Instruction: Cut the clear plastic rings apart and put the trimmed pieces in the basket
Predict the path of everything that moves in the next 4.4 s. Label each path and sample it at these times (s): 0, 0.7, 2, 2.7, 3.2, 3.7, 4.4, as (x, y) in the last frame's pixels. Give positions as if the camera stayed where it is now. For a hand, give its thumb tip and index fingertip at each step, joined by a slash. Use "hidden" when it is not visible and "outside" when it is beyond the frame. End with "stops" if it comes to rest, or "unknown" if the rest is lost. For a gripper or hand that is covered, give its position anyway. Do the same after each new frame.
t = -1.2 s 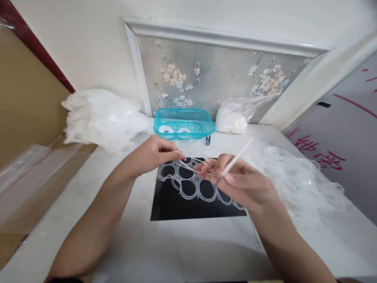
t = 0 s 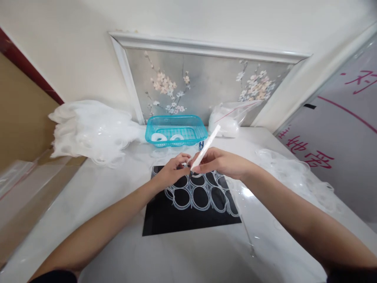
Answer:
white-handled craft knife: (204, 149) (201, 162) (226, 179) (248, 171) (240, 162) (235, 156) (252, 190)
bunch of trimmed plastic rings: (187, 164) (176, 158) (159, 137) hidden hidden hidden hidden
clear plastic ring sheet with open holes: (199, 193) (199, 193) (199, 193) (189, 178) hidden hidden hidden
translucent plastic ring sheet: hidden hidden hidden hidden (96, 132) (30, 54) (193, 203)
left hand: (193, 172)/(195, 167) (180, 157)/(182, 150) (156, 138)/(157, 137) (141, 121)/(138, 116) (100, 136)/(101, 133) outside (171, 185)/(167, 169)
right hand: (194, 170)/(192, 171) (193, 163)/(192, 164) (223, 179)/(223, 180) (235, 184)/(232, 184) unknown

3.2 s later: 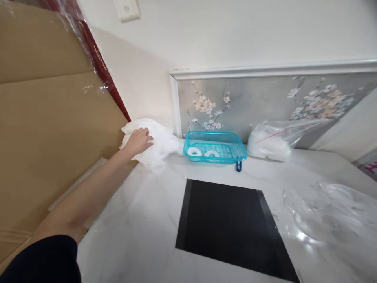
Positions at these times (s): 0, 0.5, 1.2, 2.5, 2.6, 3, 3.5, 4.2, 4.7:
white-handled craft knife: (298, 194) (288, 184) (319, 236) outside outside outside hidden hidden outside
translucent plastic ring sheet: (150, 140) (133, 94) (231, 225) (262, 248) (266, 255) (269, 243) (280, 220) (292, 200) (263, 166)
left hand: (153, 144)/(153, 141) (125, 54)/(119, 59) (209, 199)/(204, 182) (272, 245)/(243, 218) (288, 234)/(251, 214) (243, 201)/(241, 198) (230, 199)/(224, 194) (205, 171)/(203, 174) (189, 148)/(180, 144)

